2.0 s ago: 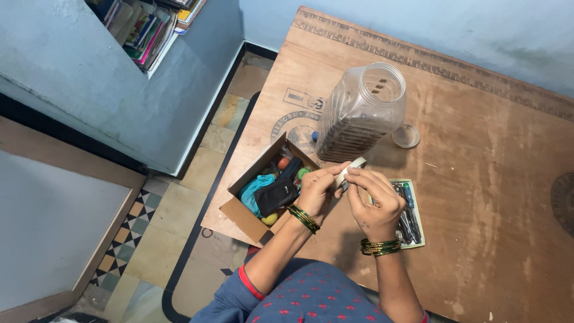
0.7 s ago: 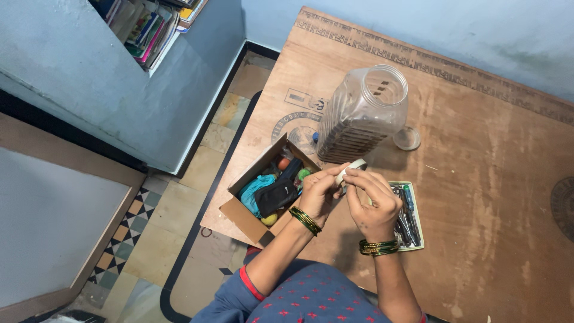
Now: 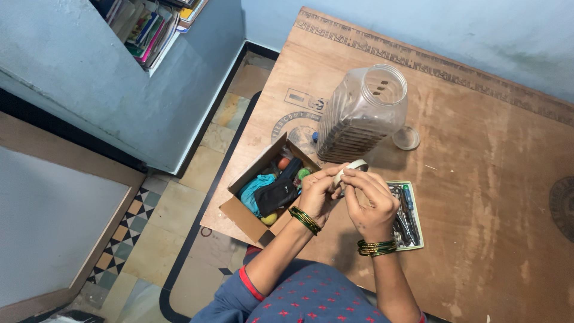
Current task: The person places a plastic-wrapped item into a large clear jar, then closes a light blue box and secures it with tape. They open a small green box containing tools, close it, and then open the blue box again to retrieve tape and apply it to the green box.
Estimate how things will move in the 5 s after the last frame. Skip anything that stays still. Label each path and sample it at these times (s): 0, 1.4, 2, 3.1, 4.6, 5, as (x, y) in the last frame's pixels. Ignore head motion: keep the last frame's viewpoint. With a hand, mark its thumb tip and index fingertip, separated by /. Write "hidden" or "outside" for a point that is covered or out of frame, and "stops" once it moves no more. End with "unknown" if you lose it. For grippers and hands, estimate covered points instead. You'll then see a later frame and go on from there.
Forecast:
roll of clear tape: (351, 171) (351, 171) (351, 171) (341, 173) (333, 165) (331, 165)
left hand: (335, 180)/(347, 166) (338, 177)/(347, 166) (341, 180)/(347, 157) (351, 191)/(349, 180) (341, 182)/(341, 174) (338, 183)/(337, 174)
right hand: (349, 182)/(346, 175) (349, 183)/(346, 176) (360, 178)/(358, 162) (365, 192)/(368, 176) (354, 187)/(359, 171) (353, 186)/(357, 170)

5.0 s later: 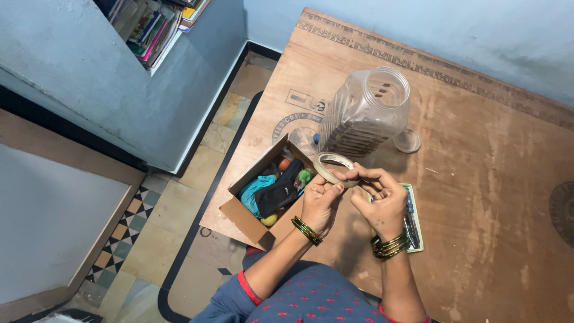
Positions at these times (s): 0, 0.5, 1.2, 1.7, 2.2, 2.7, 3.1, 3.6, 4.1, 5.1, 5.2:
left hand: (341, 187)/(340, 178) (340, 187)/(341, 179) (337, 183)/(337, 175) (342, 187)/(342, 178) (337, 183)/(336, 174) (339, 186)/(338, 179) (339, 190)/(339, 183) (339, 189)/(339, 182) (329, 182)/(330, 175) (330, 180)/(334, 173) (326, 176)/(329, 169)
right hand: (356, 190)/(360, 174) (357, 192)/(360, 175) (355, 190)/(360, 186) (353, 187)/(359, 184) (356, 188)/(361, 180) (355, 187)/(359, 180) (354, 187)/(361, 184) (351, 189)/(359, 182) (354, 188)/(357, 179) stops

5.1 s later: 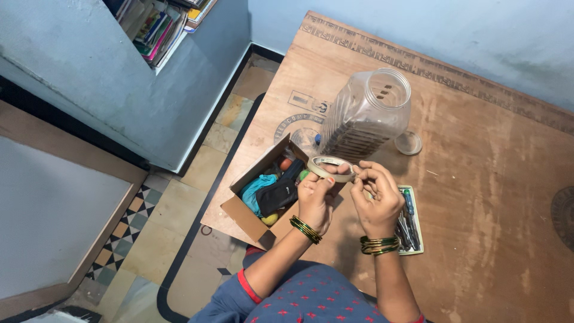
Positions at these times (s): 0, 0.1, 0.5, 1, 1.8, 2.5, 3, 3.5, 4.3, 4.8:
roll of clear tape: (331, 168) (330, 167) (329, 168) (326, 171) (312, 166) (314, 168) (308, 170) (309, 168) (306, 169) (313, 179)
small strip of clear tape: hidden hidden hidden hidden hidden (338, 179) (333, 179) (336, 180) (339, 180) (290, 158)
left hand: (331, 177)/(334, 170) (326, 173)/(330, 167) (326, 175)/(331, 167) (324, 171)/(329, 166) (291, 165)/(296, 157) (332, 181)/(339, 177) (329, 180)/(328, 180) (327, 179)/(328, 177) (331, 179)/(326, 170) (293, 159)/(311, 155)
right hand: (359, 179)/(361, 174) (359, 179)/(360, 174) (348, 184)/(353, 174) (352, 182)/(350, 178) (389, 168)/(386, 166) (348, 177)/(346, 173) (343, 178)/(339, 170) (348, 178)/(340, 178) (348, 178)/(340, 177) (345, 190)/(343, 175)

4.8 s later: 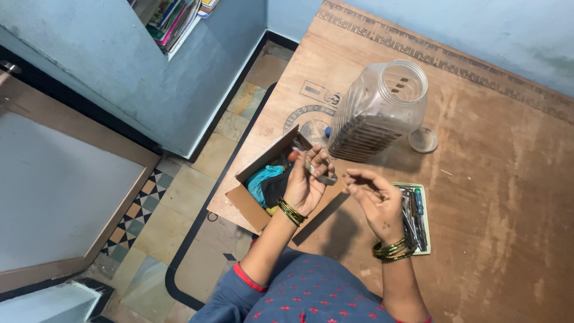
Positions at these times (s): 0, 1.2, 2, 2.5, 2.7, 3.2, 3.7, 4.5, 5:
roll of clear tape: (319, 173) (324, 169) (312, 164) (314, 163) (316, 166) (316, 165) (310, 165) (320, 167) (328, 173)
small strip of clear tape: (297, 150) (288, 147) (287, 150) (290, 149) (287, 147) (294, 154) (295, 150) (298, 143) (295, 134)
left hand: (301, 151)/(320, 148) (288, 147)/(330, 157) (289, 149)/(321, 153) (294, 149)/(322, 153) (288, 148)/(326, 150) (299, 154)/(322, 153) (301, 164)/(320, 153) (299, 144)/(351, 150) (294, 135)/(337, 154)
right hand: (352, 188)/(351, 171) (337, 193)/(341, 178) (334, 188)/(330, 176) (334, 188)/(330, 173) (334, 186)/(339, 177) (331, 178)/(345, 170) (330, 178)/(347, 172) (331, 184)/(349, 175) (336, 190)/(363, 177)

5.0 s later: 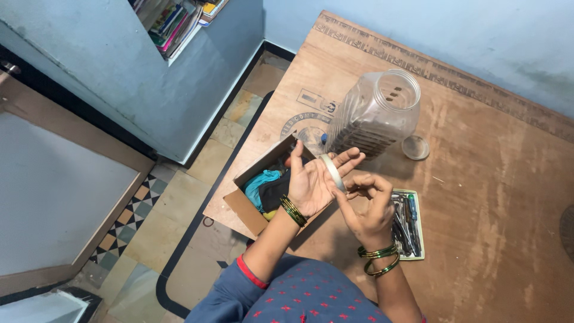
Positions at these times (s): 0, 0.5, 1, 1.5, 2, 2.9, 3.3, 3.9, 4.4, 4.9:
roll of clear tape: (332, 172) (325, 173) (309, 185) (295, 179) (289, 168) stops
light blue cardboard box: (279, 186) (279, 186) (279, 186) (279, 186) (287, 179) (289, 178) (286, 177) (284, 175) (285, 171) (286, 166)
left hand: (295, 137)/(338, 156) (299, 146)/(333, 157) (255, 188)/(271, 191) (250, 206)/(257, 206) (242, 210)/(243, 211) (277, 182)/(242, 174) (286, 183)/(253, 171) (287, 198)/(270, 187) (281, 197)/(269, 188) (273, 173)/(245, 154)
right hand: (337, 191)/(363, 178) (334, 192)/(356, 175) (315, 197)/(325, 184) (305, 192)/(307, 181) (303, 201)/(298, 186) (317, 211)/(339, 197) (313, 203)/(337, 187) (312, 202)/(336, 165) (308, 198)/(307, 177) (301, 197)/(311, 173)

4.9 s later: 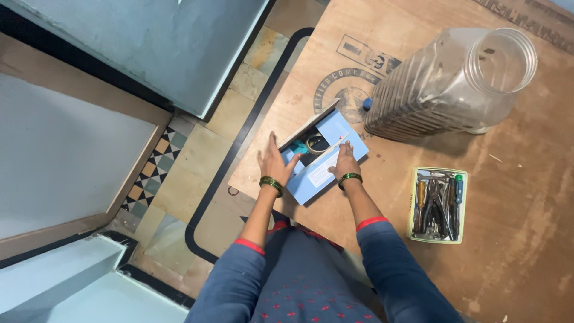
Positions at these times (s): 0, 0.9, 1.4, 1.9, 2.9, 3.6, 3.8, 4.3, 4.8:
small strip of clear tape: hidden hidden hidden (340, 178) (326, 153) (317, 150) stops
left hand: (301, 153)/(270, 130) (338, 196)/(311, 161) (341, 186)/(313, 159) (340, 180)/(315, 159) (321, 195)/(314, 158) stops
right hand: (329, 171)/(343, 145) (341, 167)/(329, 142) (338, 161)/(339, 155) (343, 183)/(343, 173) (326, 154)/(327, 153) (320, 154)/(319, 151) (321, 155)/(319, 152) (326, 160)/(320, 155) (326, 162)/(318, 150)

